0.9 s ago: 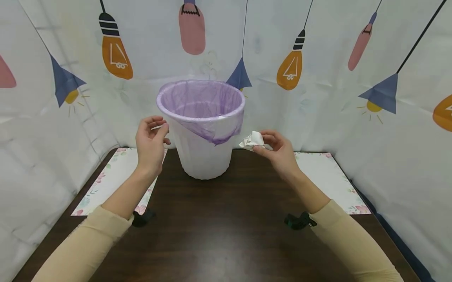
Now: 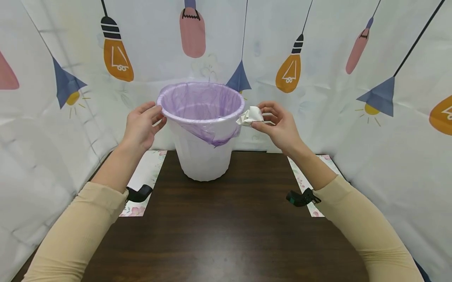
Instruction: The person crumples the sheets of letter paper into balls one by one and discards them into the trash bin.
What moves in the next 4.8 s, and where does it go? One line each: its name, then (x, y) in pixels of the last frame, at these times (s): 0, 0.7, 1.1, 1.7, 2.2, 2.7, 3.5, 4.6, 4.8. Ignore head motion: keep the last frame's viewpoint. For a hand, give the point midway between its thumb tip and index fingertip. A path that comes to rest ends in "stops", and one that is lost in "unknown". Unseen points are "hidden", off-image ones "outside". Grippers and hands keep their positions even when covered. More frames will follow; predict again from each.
crumpled white paper ball: (251, 116) (227, 94) (220, 90) (210, 112) hidden hidden hidden hidden hidden
left hand: (150, 103) (152, 104) (152, 104) (152, 104) (149, 105) (155, 126) (180, 164) (198, 184) (199, 184)
right hand: (248, 116) (223, 94) (214, 89) (209, 92) (224, 99) (255, 128) (301, 174) (309, 189) (306, 191)

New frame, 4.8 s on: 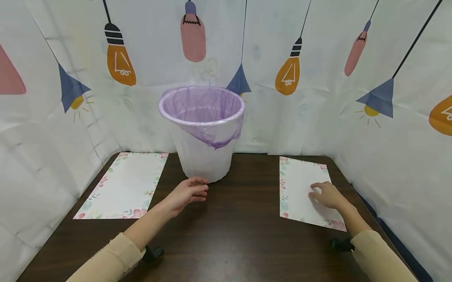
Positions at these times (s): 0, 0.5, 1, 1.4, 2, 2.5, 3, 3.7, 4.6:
floral-bordered letter paper sheet: (307, 190) (297, 196) (294, 197) (279, 204) (278, 205) (276, 201) (279, 204) (270, 210) (262, 195)
left hand: (199, 186) (199, 187) (201, 189) (204, 191) (208, 193) (212, 196) (214, 197) (213, 199) (217, 198)
right hand: (306, 192) (302, 188) (301, 195) (297, 197) (304, 192) (303, 194) (305, 195) (299, 189) (296, 184)

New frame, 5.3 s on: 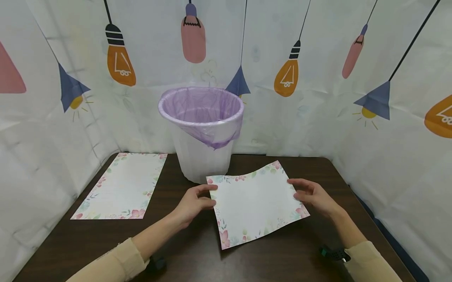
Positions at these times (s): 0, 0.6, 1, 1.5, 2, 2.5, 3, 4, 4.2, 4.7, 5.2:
floral-bordered letter paper sheet: (256, 204) (254, 207) (252, 208) (249, 207) (247, 204) (246, 205) (243, 205) (239, 199) stops
left hand: (209, 197) (215, 198) (220, 196) (226, 193) (229, 192) (230, 191) (227, 189) (220, 186) (218, 185) (215, 187) (213, 190)
right hand: (286, 191) (279, 190) (267, 190) (255, 191) (244, 193) (239, 195) (235, 198) (248, 189) (249, 188) (250, 186) (247, 192)

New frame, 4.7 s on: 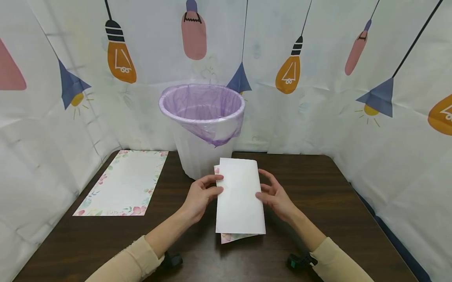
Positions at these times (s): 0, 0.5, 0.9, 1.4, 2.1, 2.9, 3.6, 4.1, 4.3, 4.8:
floral-bordered letter paper sheet: (239, 198) (239, 198) (238, 199) (236, 195) (240, 185) (242, 183) (235, 187) (237, 189) (240, 182) (242, 179)
left hand: (216, 185) (214, 188) (212, 189) (212, 191) (220, 199) (223, 188) (222, 186) (222, 187) (216, 182) (218, 187)
right hand: (251, 184) (248, 189) (251, 188) (251, 196) (256, 184) (254, 182) (246, 190) (246, 189) (250, 188) (251, 187)

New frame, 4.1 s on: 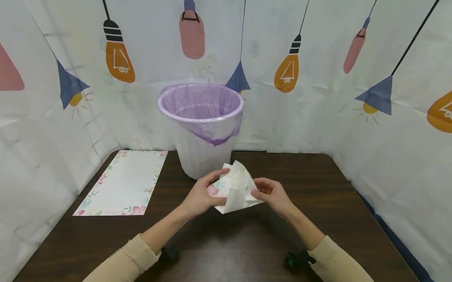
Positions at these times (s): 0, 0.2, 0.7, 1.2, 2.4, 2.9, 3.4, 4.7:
floral-bordered letter paper sheet: (236, 188) (239, 181) (241, 178) (234, 186) (234, 184) (233, 184) (232, 183) (235, 191)
left hand: (221, 186) (215, 182) (217, 186) (215, 176) (225, 181) (228, 182) (229, 183) (230, 198)
right hand: (245, 188) (249, 187) (250, 186) (240, 195) (236, 198) (234, 201) (234, 200) (239, 185)

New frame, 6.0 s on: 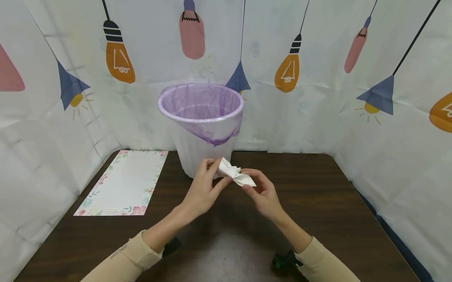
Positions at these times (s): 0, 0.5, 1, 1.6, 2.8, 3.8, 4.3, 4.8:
floral-bordered letter paper sheet: (235, 174) (233, 178) (233, 175) (237, 173) (239, 165) (234, 175) (235, 173) (238, 169)
left hand: (221, 170) (223, 178) (228, 178) (230, 174) (230, 167) (229, 179) (226, 174) (229, 172)
right hand: (235, 182) (233, 187) (236, 182) (235, 175) (235, 170) (230, 175) (232, 174) (234, 171)

